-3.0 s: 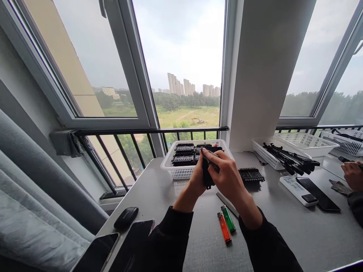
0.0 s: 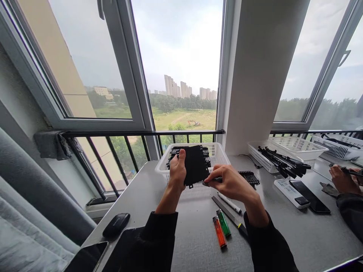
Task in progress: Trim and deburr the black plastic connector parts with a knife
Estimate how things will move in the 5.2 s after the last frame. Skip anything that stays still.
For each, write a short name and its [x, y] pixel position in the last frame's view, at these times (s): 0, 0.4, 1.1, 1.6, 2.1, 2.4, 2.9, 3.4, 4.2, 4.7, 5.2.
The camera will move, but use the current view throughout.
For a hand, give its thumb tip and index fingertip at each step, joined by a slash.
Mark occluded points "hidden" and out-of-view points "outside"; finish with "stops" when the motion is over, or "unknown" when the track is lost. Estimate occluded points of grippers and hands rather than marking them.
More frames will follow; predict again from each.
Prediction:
black plastic connector plate: [195, 165] [200, 167] [198, 166] [205, 173] [197, 167] [206, 174] [206, 174] [205, 174] [210, 181] [200, 168] [206, 183]
folded gray sandpaper scrap: [212, 181] [226, 157] [208, 177] [223, 156] [214, 184] [223, 158] [214, 165] [208, 168] [214, 161] [204, 180] [210, 167]
left hand: [185, 148]/[191, 153] [194, 151]/[197, 157] [188, 150]/[194, 155] [200, 152]/[204, 157] [188, 149]/[192, 155] [202, 154]/[206, 158] [199, 153]/[204, 158] [197, 153]/[202, 158] [200, 154]/[211, 163] [182, 149]/[198, 161] [198, 153]/[210, 165]
right hand: [209, 182]/[203, 185] [222, 160]/[218, 156] [206, 179]/[200, 178] [219, 156]/[216, 149] [211, 185]/[206, 185] [218, 159]/[214, 154] [210, 166]/[205, 162] [205, 169]/[200, 166] [212, 160]/[207, 156] [203, 182]/[197, 182] [204, 169]/[199, 166]

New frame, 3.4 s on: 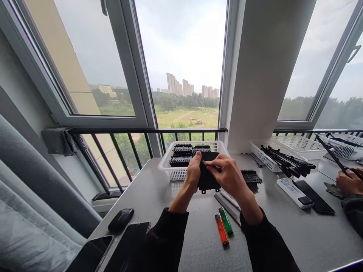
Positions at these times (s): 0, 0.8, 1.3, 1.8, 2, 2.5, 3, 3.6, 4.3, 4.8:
black plastic connector plate: [208, 172] [213, 179] [203, 166] [209, 181] [201, 163] [201, 151] [215, 161] [207, 165] [198, 160] [198, 161]
folded gray sandpaper scrap: [212, 165] [218, 159] [207, 178] [213, 165] [205, 181] [217, 154] [232, 148] [227, 156] [218, 165] [220, 169]
left hand: [200, 150]/[205, 156] [203, 152]/[214, 161] [185, 147]/[201, 158] [202, 151]/[213, 163] [193, 150]/[199, 156] [202, 155]/[195, 151] [216, 167]/[213, 154] [213, 158]/[208, 153] [201, 152]/[197, 149] [203, 152]/[198, 150]
right hand: [208, 167]/[203, 164] [215, 158]/[210, 154] [206, 179]/[200, 179] [208, 167]/[202, 164] [202, 180]/[196, 179] [218, 153]/[218, 151] [232, 147]/[234, 143] [222, 153]/[218, 148] [215, 166]/[206, 158] [218, 170]/[208, 168]

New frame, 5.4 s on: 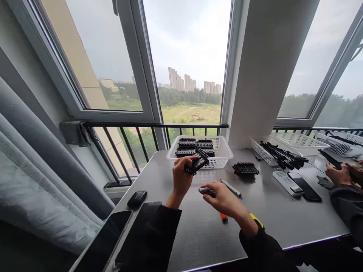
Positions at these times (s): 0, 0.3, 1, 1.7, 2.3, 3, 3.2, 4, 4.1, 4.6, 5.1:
black plastic connector plate: [197, 162] [207, 186] [205, 174] [203, 177] [205, 176] [206, 177] [206, 177] [207, 179] [208, 179] [208, 181] [206, 179]
folded gray sandpaper scrap: [207, 192] [206, 210] stops
white marker pen: [231, 188] [231, 188] [231, 188] [225, 165] [220, 180] [219, 180] [222, 184] [222, 177] [221, 177] [220, 177] [224, 178]
left hand: [198, 165]/[191, 168] [201, 188]/[202, 195] [201, 181]/[199, 176] [201, 184]/[197, 180] [202, 185]/[199, 180] [203, 186]/[200, 180] [203, 185]/[200, 179] [203, 186]/[200, 181] [204, 187]/[201, 181] [204, 188]/[202, 182] [200, 185]/[197, 180]
right hand: [206, 195]/[202, 188] [216, 195]/[212, 197] [230, 183]/[230, 184] [226, 167]/[227, 160] [212, 180]/[212, 185] [213, 180]/[213, 186] [213, 181]/[216, 183] [217, 178]/[215, 173] [218, 177]/[215, 172] [217, 177]/[214, 170] [223, 174]/[221, 166]

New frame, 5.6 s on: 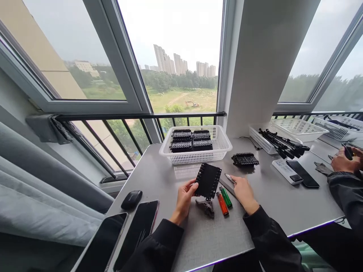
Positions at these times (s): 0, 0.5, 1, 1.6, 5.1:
black plastic connector plate: [208, 181] [207, 189] [201, 131] [198, 134] [201, 132]
left hand: [199, 184]/[201, 180] [196, 180]/[196, 178] [193, 132]/[191, 130] [192, 132]/[191, 131] [149, 247]/[121, 242]
right hand: [237, 184]/[231, 177] [216, 179]/[220, 183] [209, 129]/[210, 133] unknown

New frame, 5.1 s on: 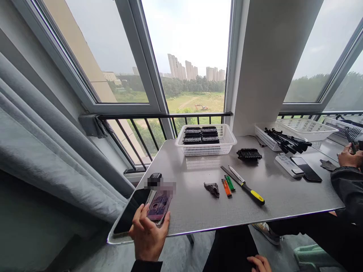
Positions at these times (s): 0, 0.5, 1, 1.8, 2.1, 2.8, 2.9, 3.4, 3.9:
black plastic connector plate: [249, 153] [249, 153] [249, 153] [246, 153] [253, 145] [218, 151] [214, 151] [209, 150] [207, 150]
green lighter: [230, 183] [230, 183] [230, 183] [230, 183] [230, 183] [230, 183] [230, 183] [230, 183] [225, 176]
left hand: [166, 212]/[147, 204] [171, 192]/[150, 185] [170, 192]/[149, 184] [196, 174]/[192, 163] [203, 155]/[203, 150] [209, 156]/[208, 153] [206, 155]/[205, 153] [202, 155]/[201, 153] [201, 156]/[199, 154]

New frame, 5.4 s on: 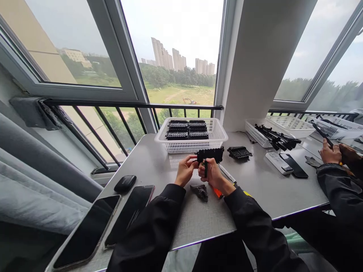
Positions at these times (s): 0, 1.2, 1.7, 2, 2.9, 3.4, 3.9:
black plastic connector plate: [210, 155] [213, 158] [209, 156] [208, 155] [207, 155] [212, 157] [202, 148]
green lighter: [206, 168] [207, 171] [213, 165] [216, 163] [218, 162] [209, 168] [217, 159]
left hand: [200, 161]/[199, 158] [201, 164]/[200, 161] [199, 162]/[197, 159] [198, 160]/[196, 157] [198, 160]/[196, 157] [200, 164]/[201, 161] [195, 157]/[192, 154]
right hand: [206, 160]/[205, 169] [208, 162]/[208, 167] [215, 159]/[215, 164] [220, 156]/[219, 162] [219, 156]/[219, 162] [209, 160]/[209, 167] [207, 158]/[214, 162]

